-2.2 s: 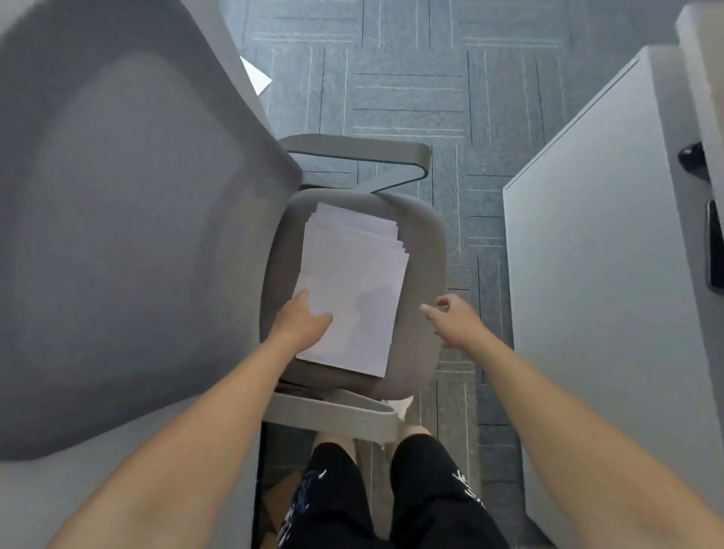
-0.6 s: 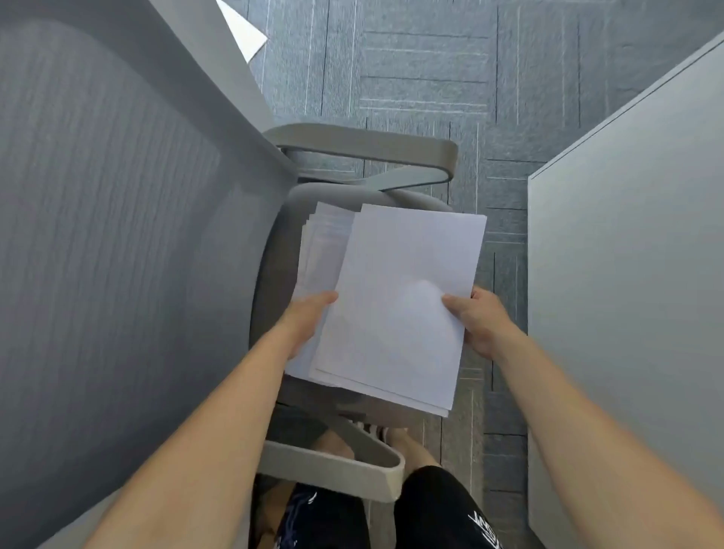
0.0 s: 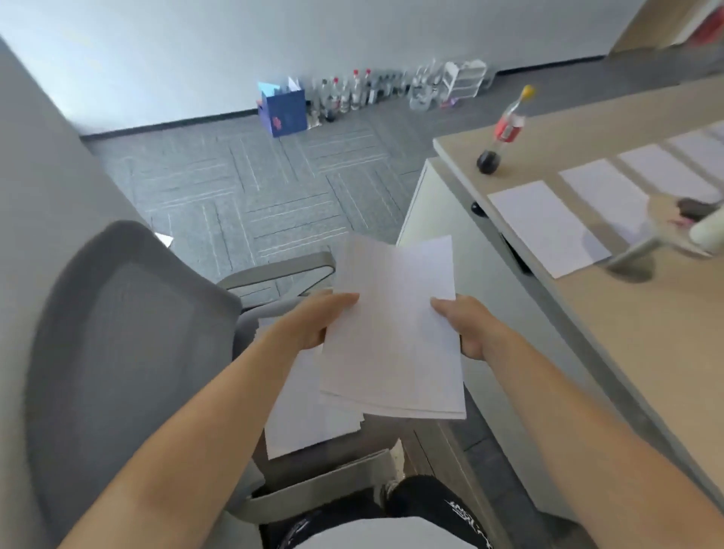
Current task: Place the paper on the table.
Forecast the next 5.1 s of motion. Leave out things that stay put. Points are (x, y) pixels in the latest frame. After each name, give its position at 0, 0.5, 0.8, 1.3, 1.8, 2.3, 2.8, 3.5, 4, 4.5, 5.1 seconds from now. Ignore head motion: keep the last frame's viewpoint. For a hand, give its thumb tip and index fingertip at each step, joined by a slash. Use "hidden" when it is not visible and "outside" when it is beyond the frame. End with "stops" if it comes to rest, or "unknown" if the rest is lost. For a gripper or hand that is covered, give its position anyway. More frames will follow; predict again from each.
stack of white paper: (394, 328) (649, 424) outside outside outside outside outside outside outside outside outside
left hand: (358, 301)/(362, 304) (612, 363)/(608, 364) outside outside outside outside outside outside outside outside outside
right hand: (429, 304)/(424, 306) (722, 416)/(708, 413) outside outside outside outside outside outside outside outside outside

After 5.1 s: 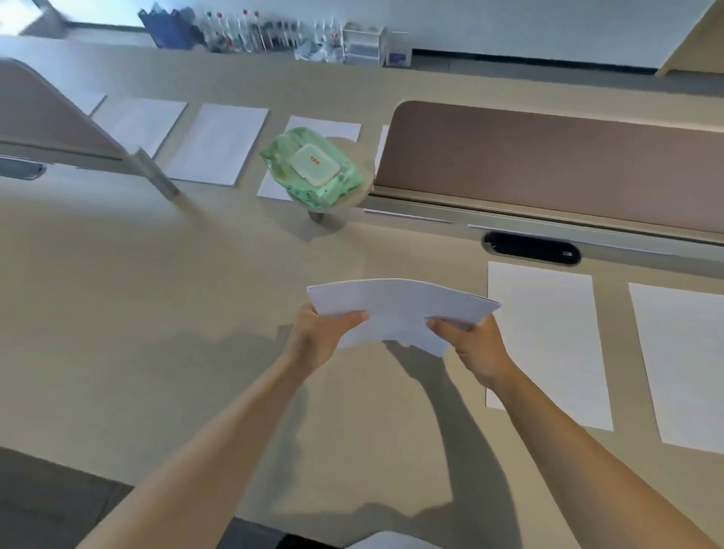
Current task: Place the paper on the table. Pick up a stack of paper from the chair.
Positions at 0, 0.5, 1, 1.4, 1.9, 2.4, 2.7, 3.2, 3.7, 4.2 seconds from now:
stack of white paper: (398, 314) (422, 315) (422, 311) (422, 308) (422, 304) (423, 305) (419, 311) (373, 354) hidden hidden
left hand: (363, 315)/(361, 306) (394, 287)/(388, 277) (357, 309)/(372, 299) (359, 307)/(369, 304) (358, 309)/(366, 307) (359, 307)/(366, 309) (358, 311)/(353, 303) (163, 414)/(178, 415) outside outside
right hand: (426, 320)/(429, 302) (463, 312)/(461, 314) (444, 306)/(448, 307) (451, 310)/(461, 321) (451, 309)/(463, 318) (451, 309)/(464, 317) (456, 311)/(459, 307) (268, 381)/(274, 361) outside outside

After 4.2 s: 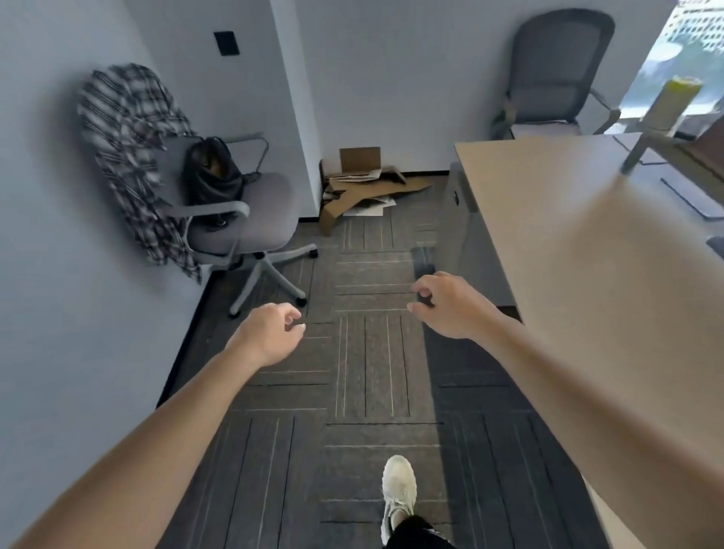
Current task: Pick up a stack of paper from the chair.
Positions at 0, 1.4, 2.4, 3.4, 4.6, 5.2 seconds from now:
left hand: (303, 324)/(299, 315) (386, 78)/(387, 79) (519, 51)/(521, 56) (538, 129)/(547, 129) (539, 137)/(545, 134) (537, 139)/(544, 135)
right hand: (409, 303)/(411, 287) (435, 78)/(442, 81) (545, 67)/(558, 69) (549, 134)/(550, 144) (547, 141)/(545, 146) (544, 140)/(549, 146)

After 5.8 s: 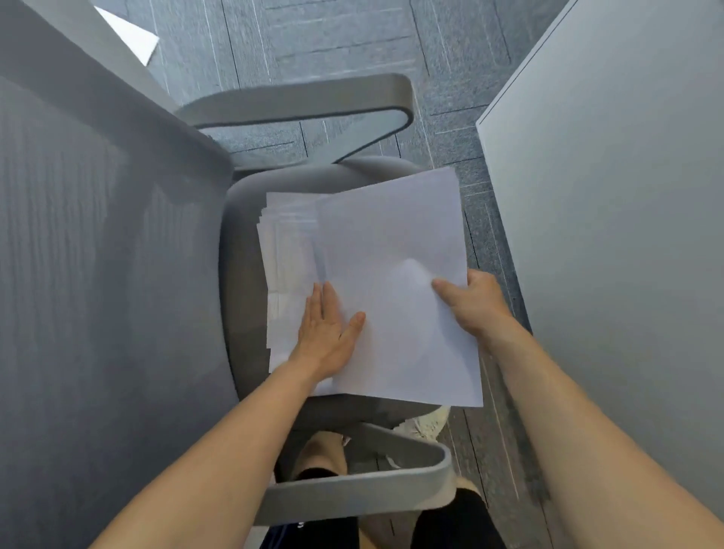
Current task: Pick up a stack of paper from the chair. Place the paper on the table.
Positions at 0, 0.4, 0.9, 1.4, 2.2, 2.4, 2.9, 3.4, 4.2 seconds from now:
stack of white paper: (396, 289) outside hidden hidden hidden hidden hidden outside outside
left hand: (360, 311)/(324, 282) (603, 184)/(566, 200) unknown
right hand: (434, 281)/(432, 276) outside unknown

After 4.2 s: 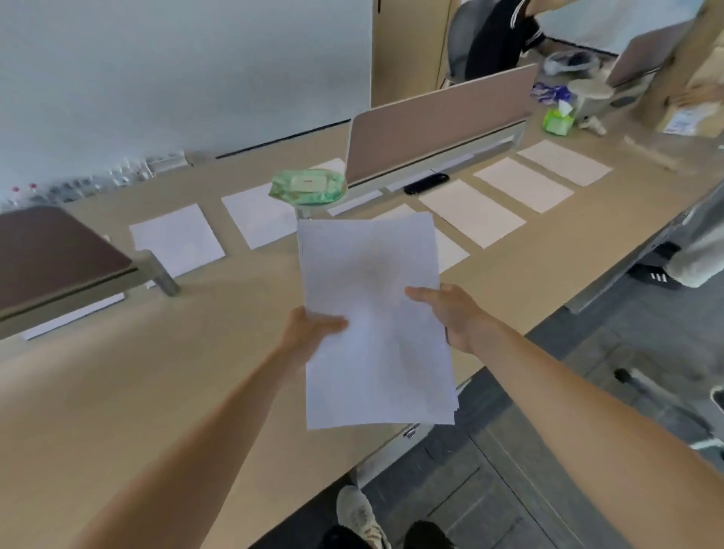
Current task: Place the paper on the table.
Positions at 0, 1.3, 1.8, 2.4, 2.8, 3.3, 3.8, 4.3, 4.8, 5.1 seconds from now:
stack of white paper: (376, 323) (350, 261) (345, 260) (338, 255) (343, 282) (330, 282) (329, 278) stops
left hand: (347, 326)/(341, 316) (326, 256)/(320, 257) (323, 262)/(318, 259) (300, 238)/(299, 260) (302, 292)/(307, 297) (291, 290)/(298, 291) (295, 294)/(296, 293) (295, 295)/(292, 292) (297, 291)/(288, 296) (304, 304)/(304, 305)
right hand: (403, 291)/(401, 293) (362, 245)/(360, 248) (361, 251)/(355, 245) (363, 231)/(369, 242) (359, 255)/(368, 256) (350, 258)/(355, 261) (345, 247)/(358, 255) (344, 250)/(356, 255) (350, 248)/(362, 266) (340, 256)/(353, 267)

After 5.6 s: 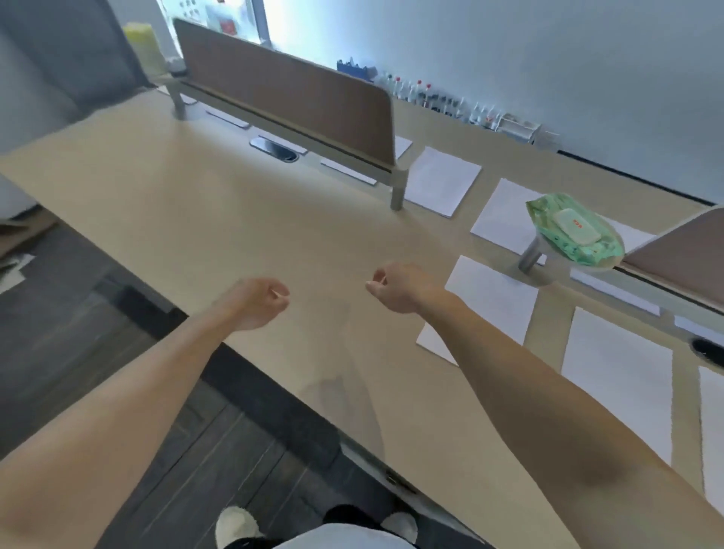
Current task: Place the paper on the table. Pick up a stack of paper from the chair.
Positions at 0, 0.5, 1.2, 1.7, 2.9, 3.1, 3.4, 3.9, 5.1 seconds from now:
left hand: (288, 296)/(289, 295) outside outside outside outside outside (36, 33)/(48, 32) (96, 68)/(105, 70) (131, 114)/(136, 112)
right hand: (367, 282)/(376, 287) (36, 288)/(55, 274) outside outside outside/(10, 48) (23, 41)/(43, 45) (76, 49)/(92, 56) (128, 88)/(137, 96) (145, 121)/(142, 119)

